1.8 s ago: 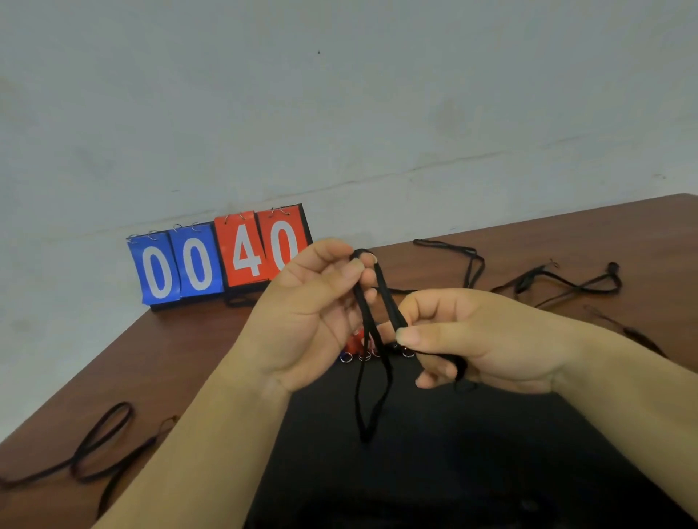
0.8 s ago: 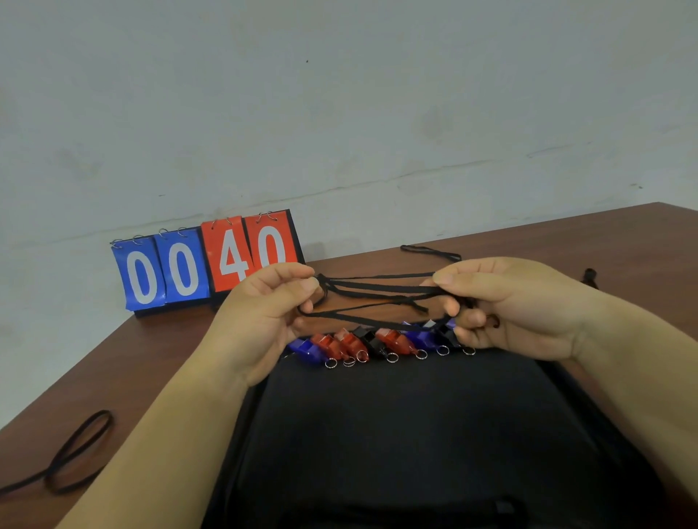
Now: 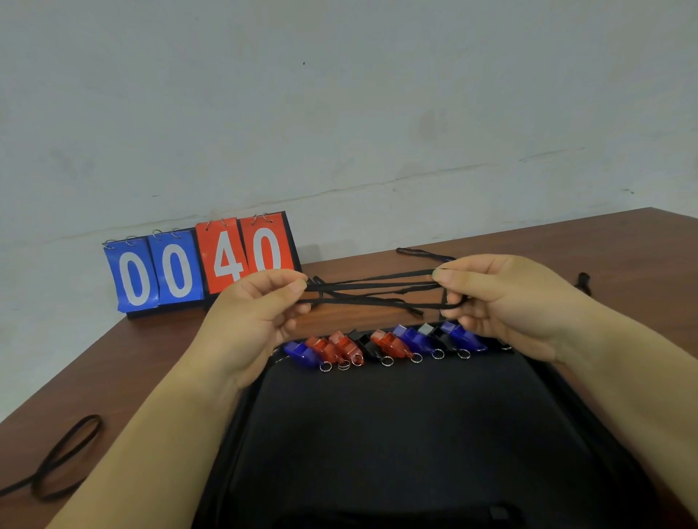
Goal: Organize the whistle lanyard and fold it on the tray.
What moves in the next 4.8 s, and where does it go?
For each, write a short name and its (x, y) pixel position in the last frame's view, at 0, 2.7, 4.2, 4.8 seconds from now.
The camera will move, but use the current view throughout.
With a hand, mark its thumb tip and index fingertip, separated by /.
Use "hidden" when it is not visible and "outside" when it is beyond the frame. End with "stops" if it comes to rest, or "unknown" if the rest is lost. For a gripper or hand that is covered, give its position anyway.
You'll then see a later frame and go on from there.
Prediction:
black lanyard: (373, 290) (395, 500) hidden hidden
black lanyard: (57, 458) (57, 458) outside (79, 453)
left hand: (299, 284)/(307, 278) (342, 486)/(360, 486) (80, 494)/(89, 462) (94, 445)/(97, 453)
right hand: (433, 275)/(427, 278) (445, 475)/(430, 472) (104, 469)/(98, 472) (145, 423)/(139, 418)

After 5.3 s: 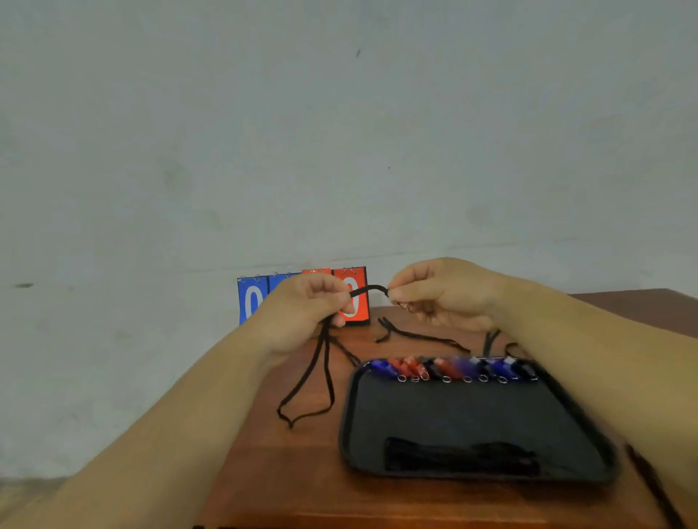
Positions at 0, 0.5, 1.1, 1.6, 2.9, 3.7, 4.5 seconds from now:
black lanyard: (326, 330) (383, 306) (408, 268) (455, 256) (429, 273) (434, 301) (450, 417)
left hand: (342, 299)/(348, 301) (402, 245)/(411, 247) (412, 199)/(421, 192) (404, 186)/(406, 179) (365, 273)/(371, 269) (370, 305)/(379, 301) (397, 415)/(406, 412)
right hand: (391, 303)/(388, 295) (444, 253)/(435, 244) (435, 270)/(435, 271) (445, 265)/(455, 272) (478, 277)/(479, 278) (490, 302)/(490, 302) (496, 421)/(495, 427)

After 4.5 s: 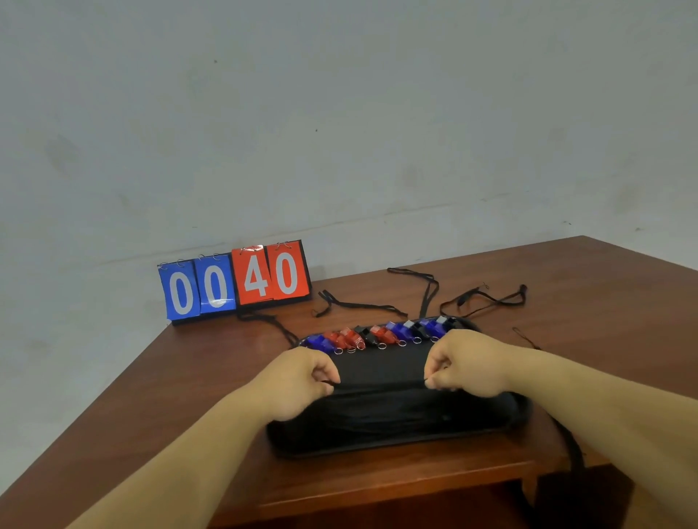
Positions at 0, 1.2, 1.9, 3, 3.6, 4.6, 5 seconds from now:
black lanyard: (380, 385) (385, 408) hidden hidden hidden hidden hidden
black lanyard: (569, 442) (569, 442) (569, 442) (656, 346) (503, 281) (380, 248) (370, 254)
left hand: (331, 389)/(340, 385) (354, 399)/(354, 404) (546, 383)/(552, 369) (540, 315)/(545, 307) (439, 219)/(446, 211) (331, 233)/(330, 217) (324, 271)/(326, 253)
right hand: (426, 381)/(426, 387) (418, 393)/(411, 394) (568, 356)/(536, 353) (582, 305)/(573, 299) (459, 291)/(456, 286) (396, 271)/(401, 276) (414, 266)/(417, 268)

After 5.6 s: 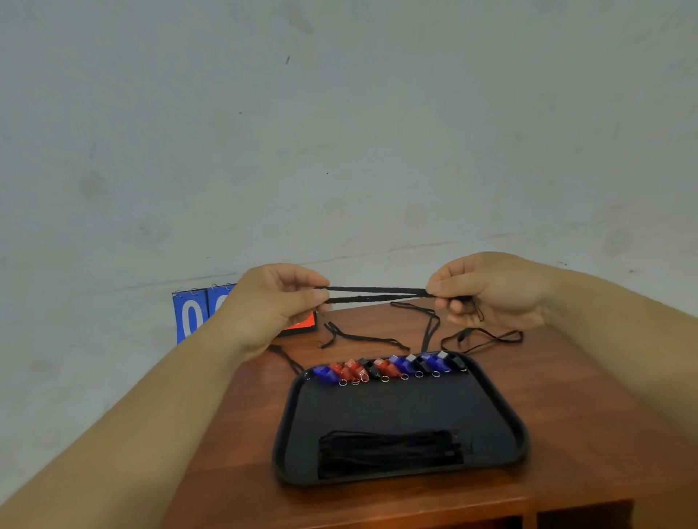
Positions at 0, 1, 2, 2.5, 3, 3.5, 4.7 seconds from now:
black lanyard: (377, 293) (371, 304) (378, 415) (380, 426) (383, 431) (387, 429) hidden
left hand: (323, 297)/(326, 287) (310, 301)/(315, 293) (333, 411)/(336, 412) (339, 419)/(340, 426) (342, 423)/(342, 430) (347, 415)/(348, 406) (473, 316)/(467, 314)
right hand: (428, 296)/(430, 298) (428, 305)/(430, 306) (420, 405)/(421, 411) (419, 411)/(421, 422) (423, 394)/(429, 424) (430, 410)/(424, 400) (494, 328)/(494, 325)

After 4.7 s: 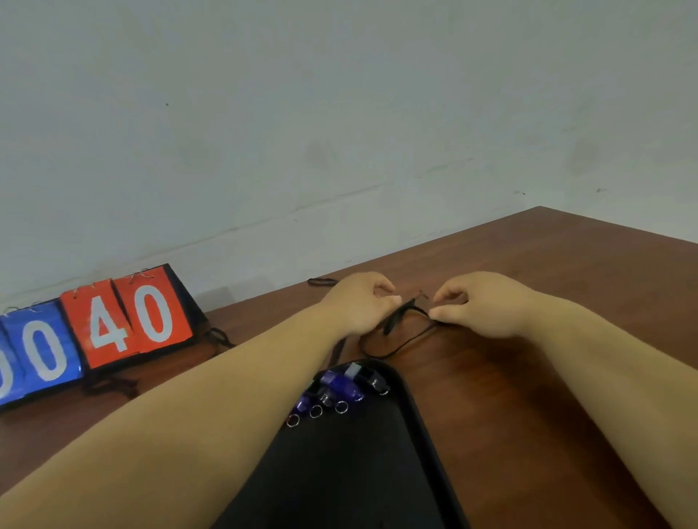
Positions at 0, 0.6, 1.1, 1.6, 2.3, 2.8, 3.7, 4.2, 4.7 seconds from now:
black lanyard: (399, 325) (412, 330) (389, 313) (339, 333) (161, 372) (107, 402) (106, 351) (135, 380) (149, 369)
left hand: (401, 295)/(395, 290) (410, 304)/(412, 310) (351, 234)/(356, 236) (274, 263)/(268, 272) (118, 281)/(109, 291) (155, 276)/(143, 286) (145, 280)/(137, 293) (177, 287)/(174, 298) (186, 290)/(192, 299)
right hand: (430, 310)/(432, 301) (429, 315)/(436, 322) (411, 291)/(410, 302) (405, 301)/(405, 307) (254, 268)/(245, 263) (181, 271)/(179, 264) (216, 274)/(208, 269) (184, 294)/(173, 294) (189, 294)/(184, 292)

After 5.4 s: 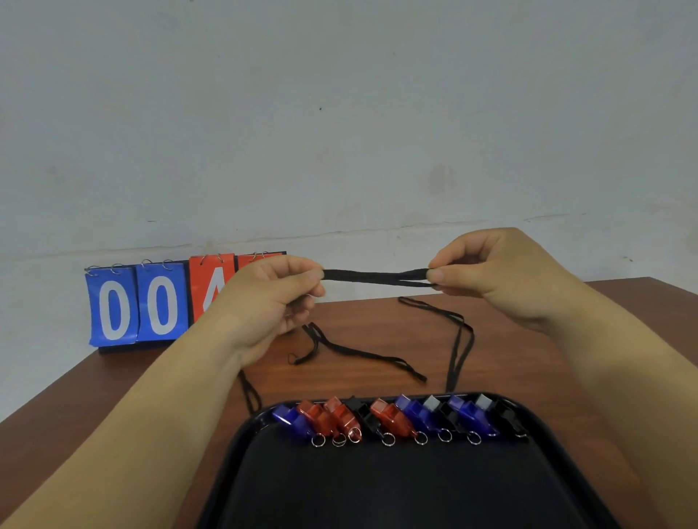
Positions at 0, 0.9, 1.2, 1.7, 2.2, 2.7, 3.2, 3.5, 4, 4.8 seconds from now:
black lanyard: (375, 277) (389, 467) (379, 520) outside outside outside hidden hidden hidden hidden
black lanyard: (356, 352) (356, 352) (356, 352) (356, 352) (356, 352) (356, 352) (356, 352) (346, 351) (349, 344) (372, 457)
left hand: (317, 276)/(321, 274) (307, 457)/(300, 473) (300, 519)/outside outside outside (272, 443)/(279, 418) (307, 359)/(300, 333) (308, 354)/(305, 359) (300, 311)/(304, 316) (346, 347)/(354, 342)
right hand: (432, 279)/(433, 274) (474, 470)/(472, 470) outside outside outside (396, 456)/(398, 450) (378, 364)/(388, 342) (386, 363)/(396, 366) (384, 322)/(387, 333) (416, 364)/(412, 363)

